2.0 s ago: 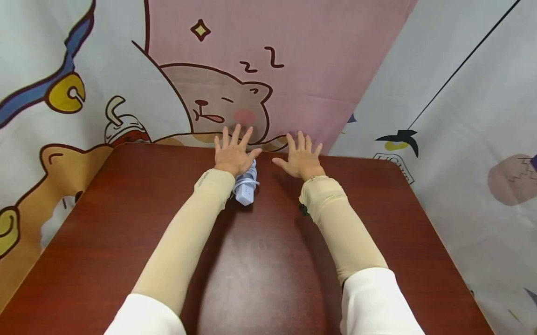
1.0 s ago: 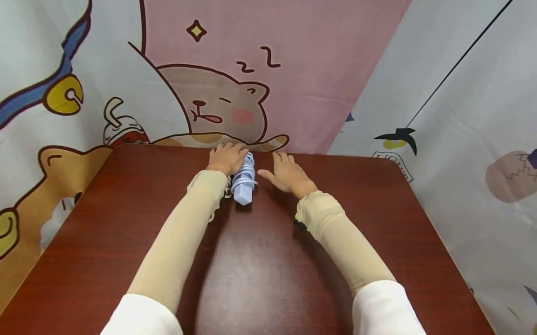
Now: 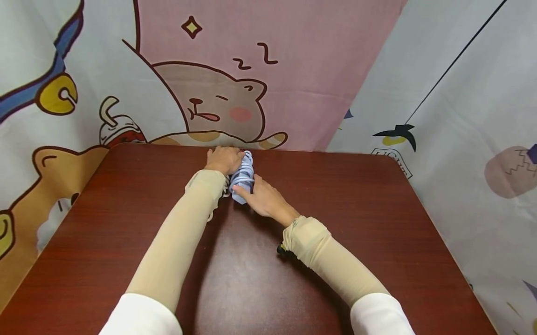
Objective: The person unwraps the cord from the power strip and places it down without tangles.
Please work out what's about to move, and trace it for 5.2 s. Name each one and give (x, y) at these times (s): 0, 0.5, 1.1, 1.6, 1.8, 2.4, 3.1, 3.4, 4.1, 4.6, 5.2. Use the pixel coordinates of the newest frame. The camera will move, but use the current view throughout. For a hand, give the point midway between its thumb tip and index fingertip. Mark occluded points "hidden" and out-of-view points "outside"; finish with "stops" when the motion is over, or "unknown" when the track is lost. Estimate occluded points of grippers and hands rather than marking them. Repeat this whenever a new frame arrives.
light blue power strip with cord: (243, 177) (243, 175) (248, 174) (261, 173) (266, 172) (270, 169) (269, 164) (267, 160) (265, 161) (264, 162) (260, 158)
left hand: (247, 151) (246, 153) (246, 152) (251, 155) (252, 159) (259, 154) (255, 157) (252, 157) (250, 160) (249, 162) (243, 158)
right hand: (250, 179) (245, 183) (256, 182) (274, 179) (281, 179) (287, 173) (290, 162) (291, 156) (295, 154) (298, 157) (299, 157)

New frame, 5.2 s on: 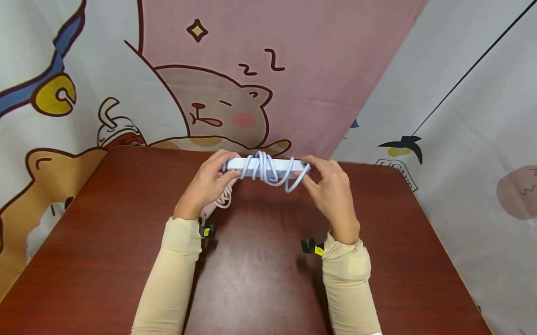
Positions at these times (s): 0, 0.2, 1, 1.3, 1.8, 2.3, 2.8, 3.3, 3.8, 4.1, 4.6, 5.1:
light blue power strip with cord: (264, 167) (260, 163) (251, 156) (255, 160) (260, 166) (259, 167) (261, 168) (260, 169) (256, 163) (255, 162) (251, 160) (251, 158)
left hand: (246, 166) (242, 163) (231, 158) (236, 161) (241, 165) (241, 165) (242, 166) (242, 167) (238, 163) (236, 162) (232, 160) (232, 160)
right hand: (305, 167) (307, 170) (303, 186) (305, 191) (312, 195) (310, 195) (307, 165) (295, 173) (295, 172) (295, 174) (295, 178) (300, 177)

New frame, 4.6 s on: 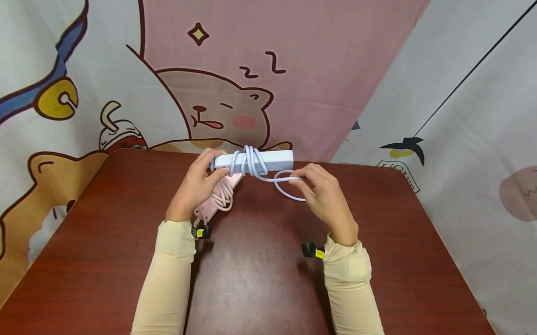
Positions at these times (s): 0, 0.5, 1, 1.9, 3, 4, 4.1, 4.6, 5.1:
light blue power strip with cord: (253, 162) (252, 161) (253, 162) (260, 173) (265, 182) (259, 172) (257, 170) (248, 161) (239, 153)
left hand: (233, 163) (233, 162) (233, 163) (241, 169) (248, 177) (240, 169) (238, 168) (228, 162) (219, 157)
right hand: (297, 180) (301, 179) (304, 177) (308, 172) (316, 164) (320, 162) (321, 162) (328, 164) (331, 170)

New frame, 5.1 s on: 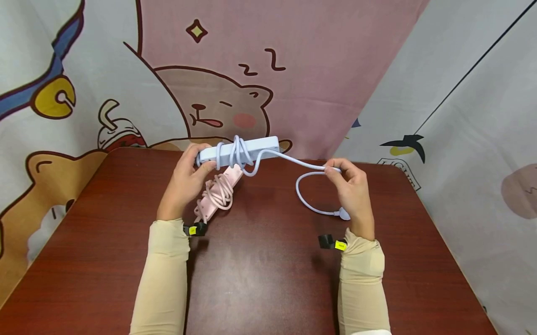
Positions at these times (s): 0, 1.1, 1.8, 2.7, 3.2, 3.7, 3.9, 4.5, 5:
light blue power strip with cord: (239, 152) (246, 162) (248, 163) (251, 166) (254, 176) (256, 178) (256, 179) (266, 188) (269, 194)
left hand: (219, 155) (226, 162) (229, 163) (232, 164) (235, 171) (238, 172) (238, 173) (252, 180) (256, 185)
right hand: (332, 168) (340, 182) (319, 193) (323, 184) (334, 171) (327, 179) (326, 178) (286, 175) (275, 186)

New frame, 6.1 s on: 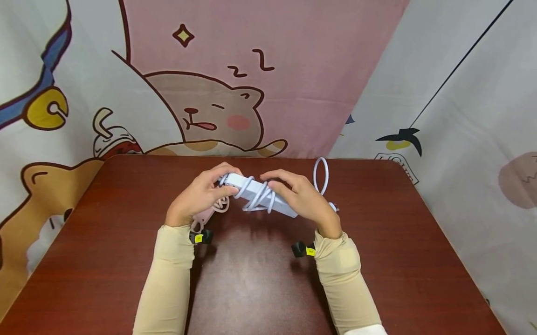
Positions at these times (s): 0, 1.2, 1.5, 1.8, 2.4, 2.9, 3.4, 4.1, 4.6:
light blue power strip with cord: (263, 195) (266, 198) (266, 200) (263, 197) (254, 190) (243, 175) (233, 163) (230, 160) (234, 166)
left hand: (246, 184) (245, 186) (245, 187) (242, 184) (238, 180) (225, 170) (215, 162) (210, 159) (213, 164)
right hand: (271, 182) (271, 187) (274, 182) (281, 178) (285, 175) (288, 171) (289, 173) (292, 176) (296, 172)

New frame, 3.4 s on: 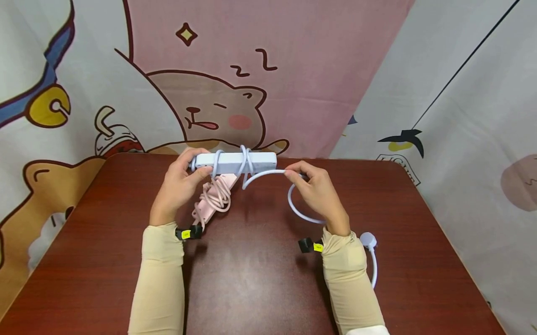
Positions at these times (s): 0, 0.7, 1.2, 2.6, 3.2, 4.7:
light blue power strip with cord: (235, 163) (232, 160) (236, 166) (246, 181) (243, 180) (220, 157)
left hand: (217, 161) (212, 159) (215, 163) (227, 174) (225, 174) (202, 157)
right hand: (291, 173) (294, 177) (298, 172) (319, 157) (322, 155) (314, 177)

